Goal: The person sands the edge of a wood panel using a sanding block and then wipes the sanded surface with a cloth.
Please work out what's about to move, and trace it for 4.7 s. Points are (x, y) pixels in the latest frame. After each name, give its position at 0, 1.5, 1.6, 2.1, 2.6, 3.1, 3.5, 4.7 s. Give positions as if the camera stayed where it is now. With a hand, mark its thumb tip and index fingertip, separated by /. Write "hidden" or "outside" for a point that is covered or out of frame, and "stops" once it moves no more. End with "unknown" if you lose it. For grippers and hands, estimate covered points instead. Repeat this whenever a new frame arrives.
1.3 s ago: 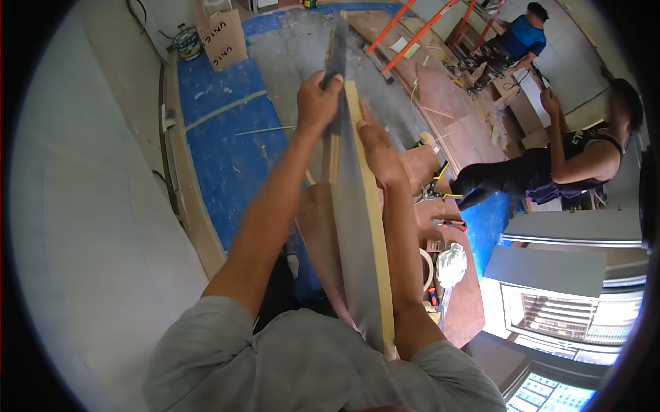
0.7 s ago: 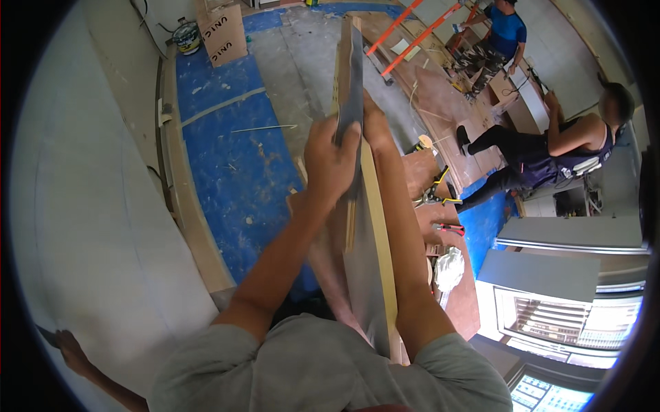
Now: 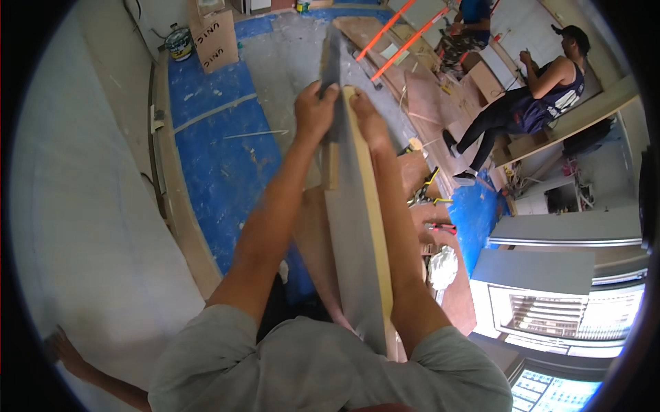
sandpaper-wrapped wooden sanding block: (330, 98) (349, 137) (329, 108) (344, 135) (281, 180) (306, 178) (348, 131) (339, 128)
grey laminated wood panel: (361, 221) (368, 235) (363, 229) (365, 241) (355, 228) (369, 227) (368, 227) (359, 222)
left hand: (334, 87)/(331, 90) (353, 152)/(346, 147) (333, 107)/(326, 111) (347, 143)/(340, 132) (282, 177)/(284, 178) (311, 187)/(309, 182) (352, 144)/(346, 137) (347, 135)/(339, 132)
right hand: (353, 95)/(344, 85) (357, 98)/(348, 93) (347, 91)/(334, 82) (352, 98)/(343, 88) (354, 126)/(363, 100) (358, 94)/(356, 85) (356, 97)/(345, 90) (350, 97)/(342, 86)

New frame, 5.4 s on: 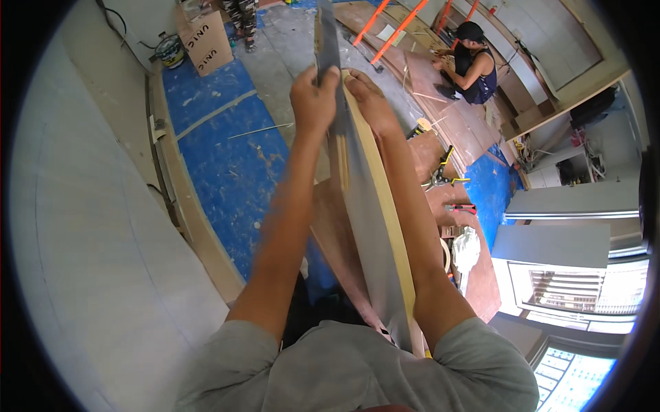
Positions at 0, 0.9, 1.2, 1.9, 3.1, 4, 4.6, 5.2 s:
sandpaper-wrapped wooden sanding block: (330, 74) (295, 148) (297, 169) (342, 154) (367, 156) (339, 214) (408, 255) (388, 251)
grey laminated wood panel: (371, 211) (386, 208) (389, 211) (390, 216) (394, 244) (401, 229) (380, 220) (396, 262)
left hand: (335, 73)/(332, 78) (297, 143)/(299, 148) (300, 168)/(303, 172) (352, 174)/(342, 160) (374, 169)/(366, 158) (344, 228)/(340, 223) (405, 285)/(399, 262) (386, 276)/(383, 260)
right hand: (348, 80)/(339, 74) (358, 80)/(365, 70) (365, 60)/(367, 69) (390, 154)/(386, 128) (395, 175)/(386, 147) (432, 197)/(437, 162) (415, 266)/(401, 234) (404, 267)/(403, 226)

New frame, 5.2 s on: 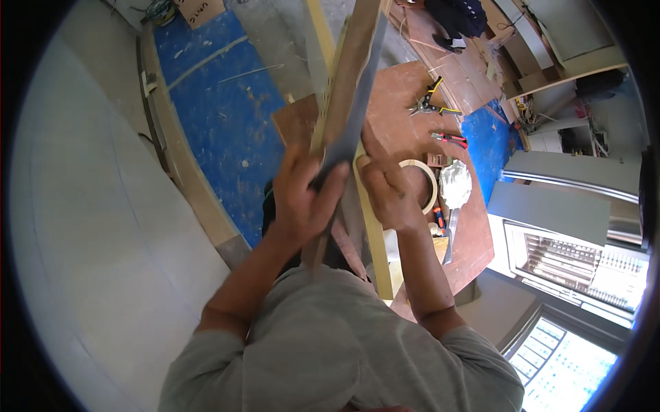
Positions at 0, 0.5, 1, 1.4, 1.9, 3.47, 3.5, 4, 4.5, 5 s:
sandpaper-wrapped wooden sanding block: (340, 134) (321, 109) (317, 72) (344, 91) (347, 54) (330, 50) (338, 65) (347, 101) (347, 119) (285, 82)
grey laminated wood panel: (356, 154) (354, 142) (343, 142) (362, 144) (356, 143) (353, 143) (355, 147) (360, 157) (327, 108) (349, 128)
left hand: (339, 163)/(336, 147) (329, 129)/(321, 111) (325, 74)/(316, 65) (351, 109)/(342, 99) (351, 61)/(344, 53) (344, 74)/(336, 72) (344, 82)/(336, 78) (348, 131)/(340, 122) (344, 146)/(339, 125) (284, 75)/(291, 78)
right hand: (365, 160)/(363, 115) (381, 154)/(372, 101) (364, 204)/(368, 127) (380, 204)/(383, 130) (385, 195)/(397, 123) (370, 107)/(371, 79) (370, 107)/(370, 79) (369, 105)/(370, 83) (365, 115)/(359, 81) (377, 109)/(385, 67)

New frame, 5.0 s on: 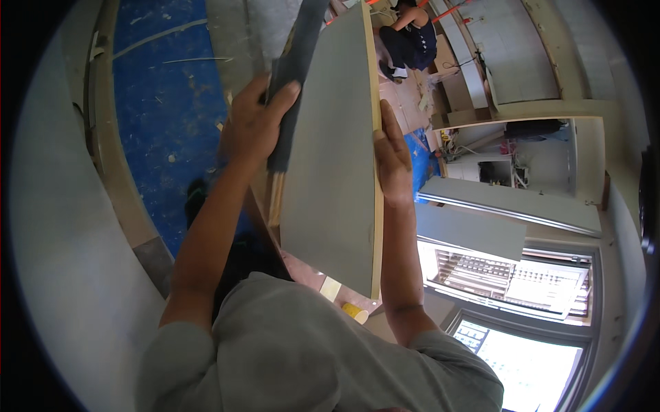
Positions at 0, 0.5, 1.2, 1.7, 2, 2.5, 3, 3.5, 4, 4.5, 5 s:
sandpaper-wrapped wooden sanding block: (289, 88) (264, 124) (356, 149) (345, 140) (342, 124) (294, 107) (345, 205) (316, 112) (327, 154) (318, 148) (296, 177)
grey laminated wood panel: (335, 149) (332, 153) (318, 129) (317, 116) (317, 106) (321, 142) (315, 155) (337, 178) (336, 206) (335, 211) (337, 187)
left hand: (295, 82)/(292, 85) (264, 138)/(262, 125) (350, 178)/(343, 155) (340, 165)/(335, 145) (337, 146)/(331, 131) (304, 113)/(296, 113) (333, 250)/(331, 221) (323, 124)/(311, 116) (338, 157)/(327, 147) (326, 148)/(321, 138) (300, 189)/(293, 183)
right hand: (370, 138)/(382, 101) (359, 60)/(363, 40) (363, 113)/(351, 91) (363, 104)/(358, 81) (356, 109)/(341, 83) (330, 210)/(345, 152) (337, 227)/(328, 191) (354, 216)/(368, 171) (355, 222)/(357, 172) (307, 288)/(345, 255) (338, 256)/(362, 226)

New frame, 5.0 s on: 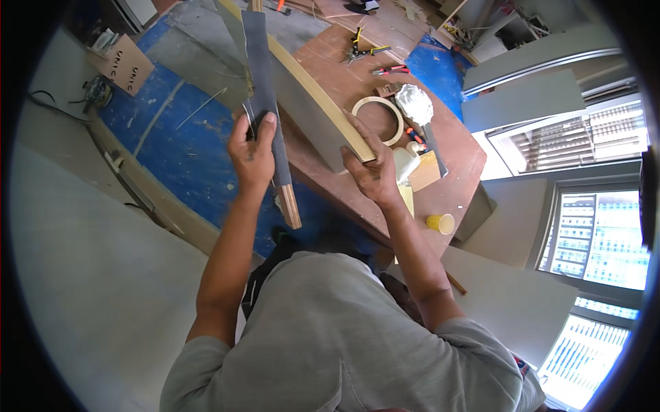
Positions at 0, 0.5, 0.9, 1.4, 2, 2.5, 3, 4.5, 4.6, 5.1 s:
sandpaper-wrapped wooden sanding block: (265, 111) (305, 124) (286, 148) (284, 140) (349, 134) (298, 92) (293, 75) (357, 116) (380, 130) (366, 138)
grey laminated wood panel: (302, 98) (328, 92) (335, 94) (334, 83) (288, 65) (311, 79) (320, 87) (308, 95) (316, 107) (312, 94)
left hand: (271, 116)/(269, 117) (315, 137)/(311, 132) (272, 141)/(287, 132) (274, 140)/(284, 129) (367, 158)/(355, 151) (312, 92)/(304, 92) (307, 74)/(297, 77) (369, 142)/(354, 137) (386, 162)/(371, 153) (375, 157)/(362, 149)
right hand: (345, 153)/(348, 116) (356, 149)/(356, 105) (332, 158)/(344, 124) (358, 146)/(331, 108) (329, 97)/(309, 89) (334, 90)/(315, 70) (345, 85)/(325, 60) (349, 81)/(335, 67) (347, 80)/(328, 63) (340, 92)/(329, 80)

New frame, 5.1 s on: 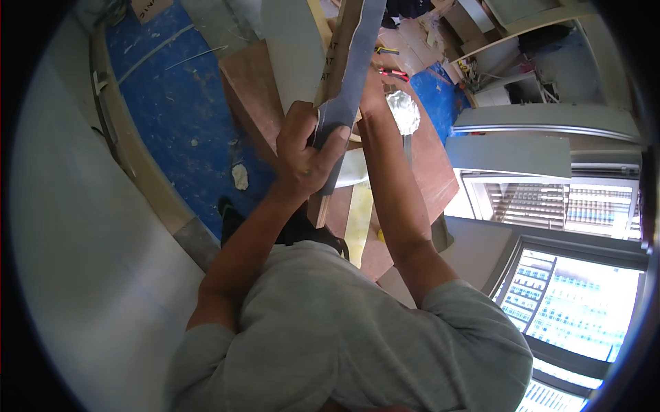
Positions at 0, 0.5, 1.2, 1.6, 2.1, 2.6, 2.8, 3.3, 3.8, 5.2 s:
sandpaper-wrapped wooden sanding block: (340, 101) (332, 96) (309, 84) (302, 73) (308, 115) (298, 67) (313, 105) (304, 55) (319, 90) (298, 74)
grey laminated wood panel: (301, 51) (296, 44) (315, 105) (310, 98) (311, 117) (312, 94) (286, 21) (315, 87) (291, 31) (317, 57)
left hand: (343, 123)/(332, 112) (342, 108)/(329, 103) (318, 92)/(305, 88) (311, 76)/(303, 66) (319, 130)/(309, 122) (306, 78)/(300, 74) (322, 121)/(312, 111) (313, 69)/(307, 64) (323, 106)/(312, 98) (302, 75)/(309, 72)
right hand: (330, 57)/(324, 45) (329, 56)/(323, 40) (316, 44)/(311, 26) (313, 41)/(305, 24) (308, 48)/(302, 30) (314, 42)/(303, 27) (315, 48)/(304, 35) (321, 44)/(311, 29) (318, 47)/(304, 41) (362, 91)/(368, 79)

